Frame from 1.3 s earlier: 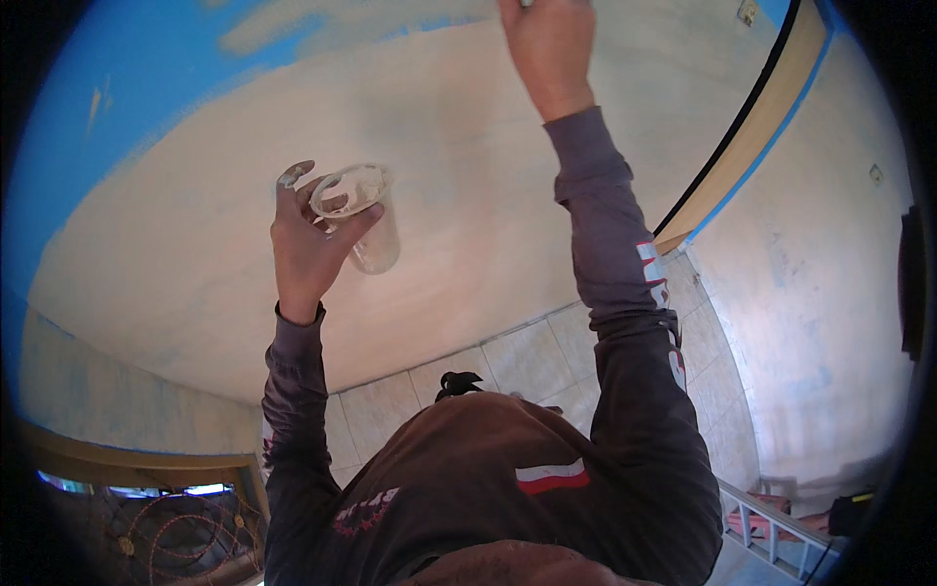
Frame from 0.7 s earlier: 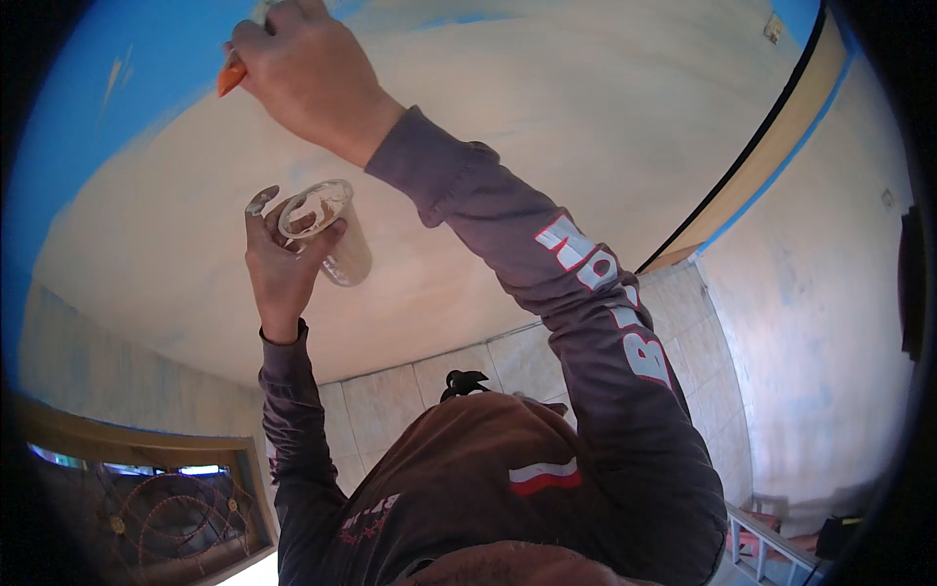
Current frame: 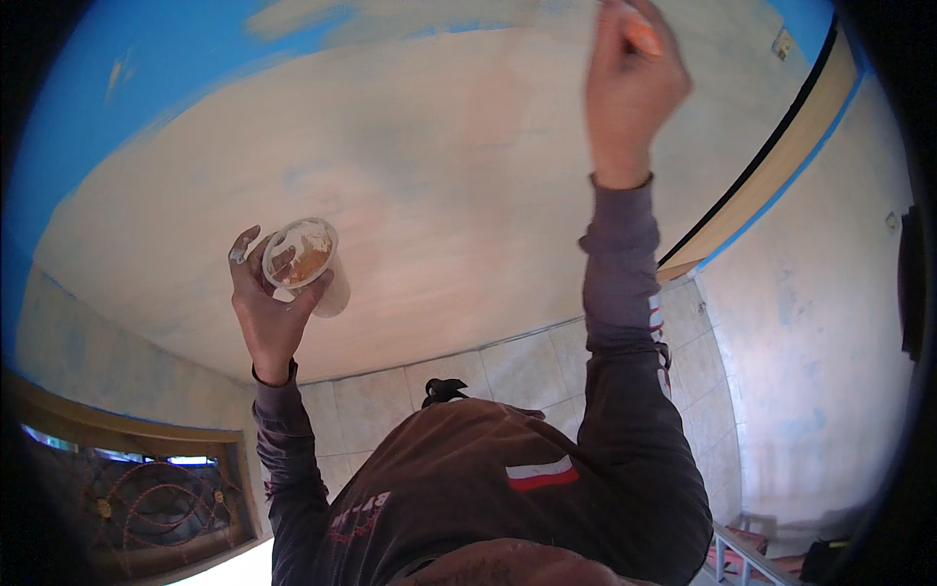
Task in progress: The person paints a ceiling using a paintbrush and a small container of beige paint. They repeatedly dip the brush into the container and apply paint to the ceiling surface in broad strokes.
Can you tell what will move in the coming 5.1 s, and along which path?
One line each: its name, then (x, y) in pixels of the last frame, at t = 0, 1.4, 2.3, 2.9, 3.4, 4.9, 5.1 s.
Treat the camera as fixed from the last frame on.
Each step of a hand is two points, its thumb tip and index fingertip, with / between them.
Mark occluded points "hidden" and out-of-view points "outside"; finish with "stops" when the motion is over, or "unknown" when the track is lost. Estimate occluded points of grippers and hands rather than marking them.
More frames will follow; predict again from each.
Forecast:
clear plastic paint cup: (307, 264) (310, 299) (301, 315) (305, 336) (310, 344) (298, 338) (303, 342)
orange-handled paintbrush: (630, 21) (760, 73) outside (655, 42) (533, 36) (435, 22) (586, 31)
left hand: (322, 271)/(257, 227) (328, 316)/(265, 262) (322, 333)/(249, 280) (331, 359)/(250, 307) (337, 369)/(260, 316) (323, 359)/(246, 312) (325, 363)/(250, 316)
right hand: (604, 4)/outside (760, 63)/(765, 55) outside (652, 42)/(656, 27) (510, 29)/(524, 14) (427, 41)/(441, 17) (572, 34)/(580, 21)

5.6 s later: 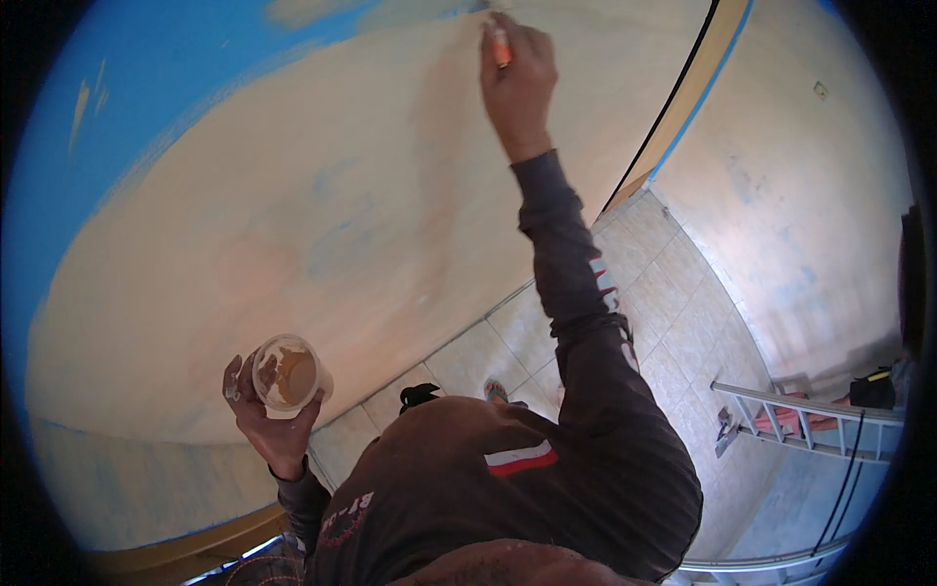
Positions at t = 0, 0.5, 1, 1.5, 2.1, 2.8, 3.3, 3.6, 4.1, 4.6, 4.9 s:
clear plastic paint cup: (291, 375) (266, 384) (271, 377) (270, 384) (260, 381) (268, 375) (271, 376) (272, 380) (260, 379) (272, 384) (268, 383)
orange-handled paintbrush: (496, 32) (329, 77) outside (324, 75) (486, 16) (423, 43) (237, 137) (352, 47) (545, 23) (420, 44) (282, 133)
left hand: (315, 395)/(235, 356) (290, 403)/(212, 365) (296, 395)/(220, 361) (296, 400)/(217, 367) (283, 396)/(214, 364) (292, 393)/(217, 360) (296, 395)/(214, 356) (295, 398)/(216, 360) (284, 397)/(213, 359) (294, 402)/(219, 360) (293, 402)/(220, 360)
right hand: (483, 34)/(493, 17) (327, 91)/(326, 65) outside (325, 93)/(329, 68) (513, 17)/(500, 12) (408, 53)/(419, 32) (237, 150)/(231, 119) (369, 51)/(362, 47) (567, 29)/(558, 22) (405, 58)/(419, 33) (291, 148)/(287, 121)

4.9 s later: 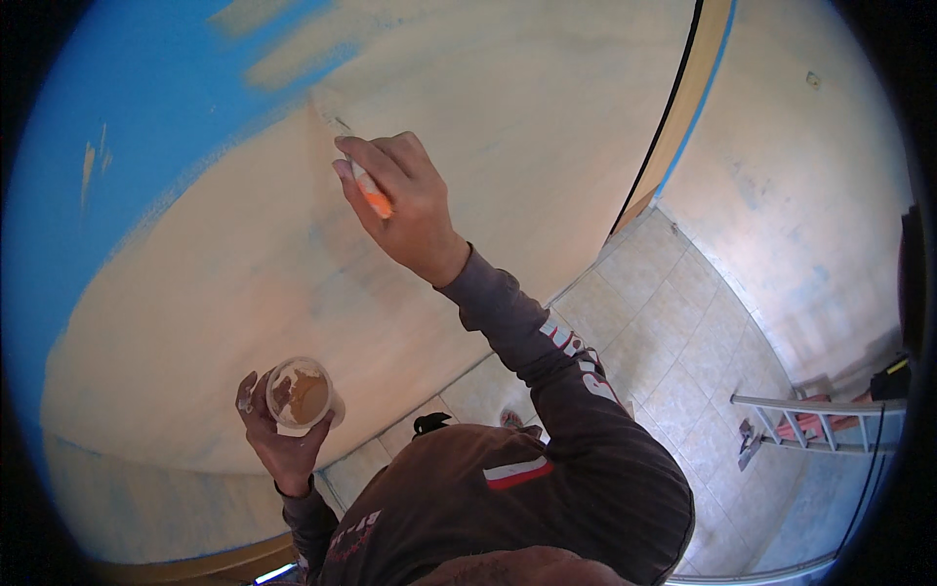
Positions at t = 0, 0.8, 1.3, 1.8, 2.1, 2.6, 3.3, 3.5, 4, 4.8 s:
orange-handled paintbrush: (347, 149) outside outside (251, 26) (204, 30) outside outside outside outside outside
left hand: (327, 414)/(254, 372) (322, 418)/(246, 379) (323, 419)/(251, 382) (319, 410)/(244, 372) (331, 416)/(249, 378) (323, 425)/(241, 390) (322, 403)/(244, 366) (323, 402)/(247, 366) (318, 412)/(242, 376) (327, 416)/(257, 380)
right hand: (352, 163)/(354, 139) outside outside (242, 41)/(256, 20) (183, 63)/(201, 49) outside outside outside outside outside

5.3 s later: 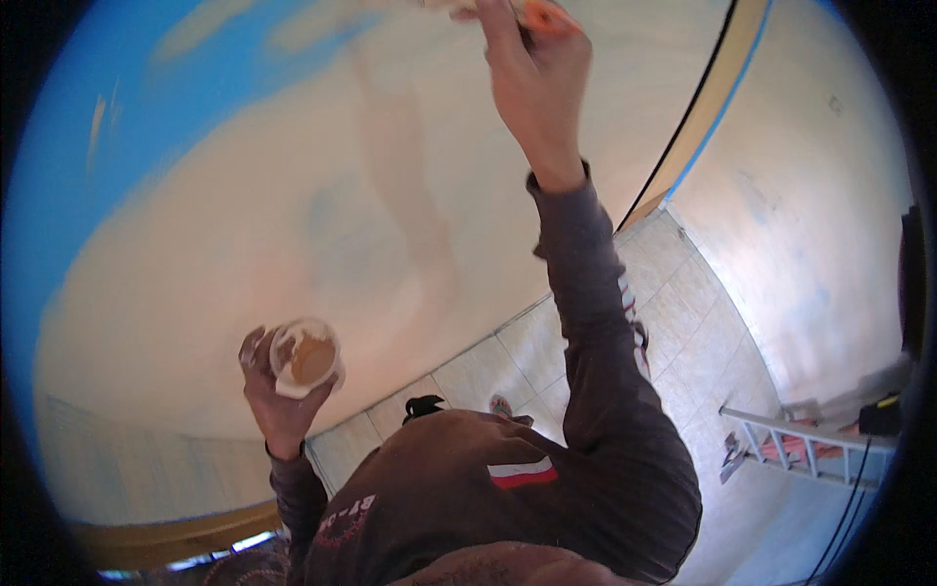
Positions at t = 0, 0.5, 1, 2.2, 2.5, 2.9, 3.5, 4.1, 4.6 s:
clear plastic paint cup: (306, 356) (343, 300) (337, 342) (252, 386) (264, 379) (299, 362) (404, 314) (436, 274) (434, 274)
orange-handled paintbrush: (495, 7) (390, 222) (415, 251) (300, 47) (401, 8) (338, 306) (432, 287) (452, 235) (441, 252)
left hand: (327, 375)/(272, 328) (366, 317)/(316, 269) (362, 362)/(309, 319) (275, 403)/(223, 365) (286, 400)/(234, 356) (321, 382)/(270, 335) (421, 344)/(381, 281) (446, 314)/(413, 235) unknown
right hand: (474, 4)/(462, 13) (412, 182)/(398, 197) (456, 235)/(437, 235) (309, 40)/(323, 36) (414, 7)/(424, 7) (351, 296)/(351, 296) (429, 282)/(436, 287) (445, 231)/(453, 228) (436, 251)/(444, 243)

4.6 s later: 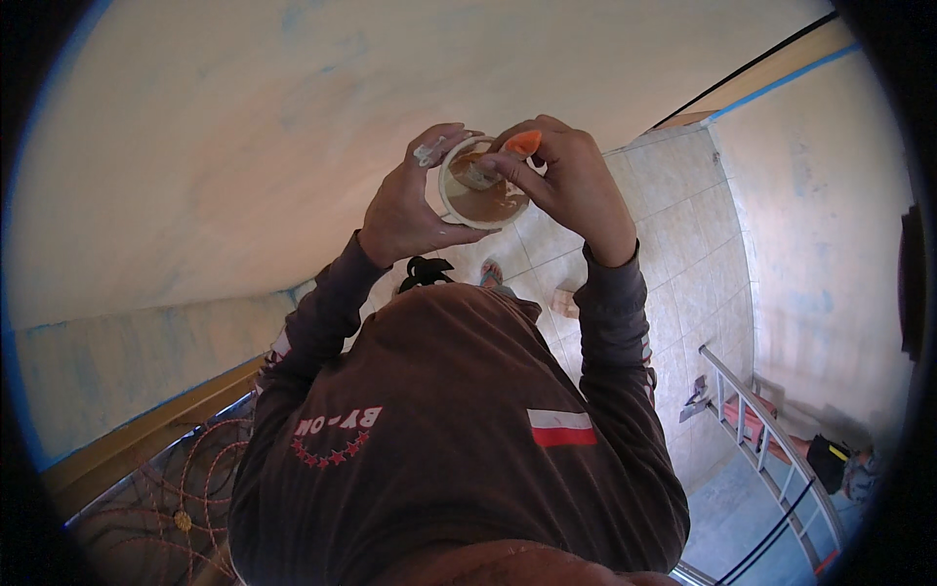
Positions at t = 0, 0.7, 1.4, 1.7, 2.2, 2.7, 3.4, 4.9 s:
clear plastic paint cup: (479, 182) (476, 181) (430, 156) (428, 177) (435, 172) (447, 180) (471, 208) (484, 225)
orange-handled paintbrush: (496, 161) (546, 157) (506, 144) (502, 159) (519, 145) (544, 156) (571, 182) (575, 235)
right hand: (491, 161)/(501, 149) (585, 121)/(569, 137) (545, 132)/(529, 132) (544, 141)/(524, 146) (580, 121)/(544, 133) (604, 145)/(565, 151) (620, 178)/(594, 173) (609, 234)/(596, 223)

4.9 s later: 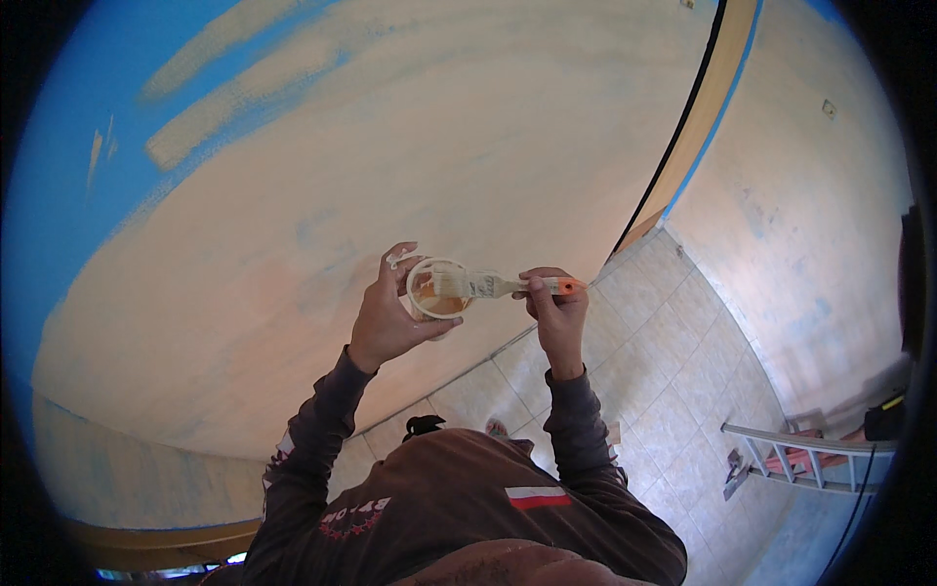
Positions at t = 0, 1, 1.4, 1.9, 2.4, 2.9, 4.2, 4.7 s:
clear plastic paint cup: (438, 294) (443, 283) (441, 279) (420, 239) (411, 240) (408, 262) (360, 299) (361, 301)
orange-handled paintbrush: (507, 287) (513, 281) (513, 276) (499, 214) (497, 207) (617, 15) hidden hidden
left hand: (456, 322)/(413, 244) (460, 312)/(417, 234) (461, 308)/(415, 228) (441, 261)/(395, 187) (427, 256)/(385, 186) (424, 276)/(374, 206) (373, 308)/(325, 255) (375, 310)/(326, 258)
right hand: (529, 275)/(521, 275) (538, 273)/(530, 271) (541, 265)/(532, 264) (536, 207)/(519, 213) (534, 201)/(518, 204) (632, 17)/(624, 25) outside outside

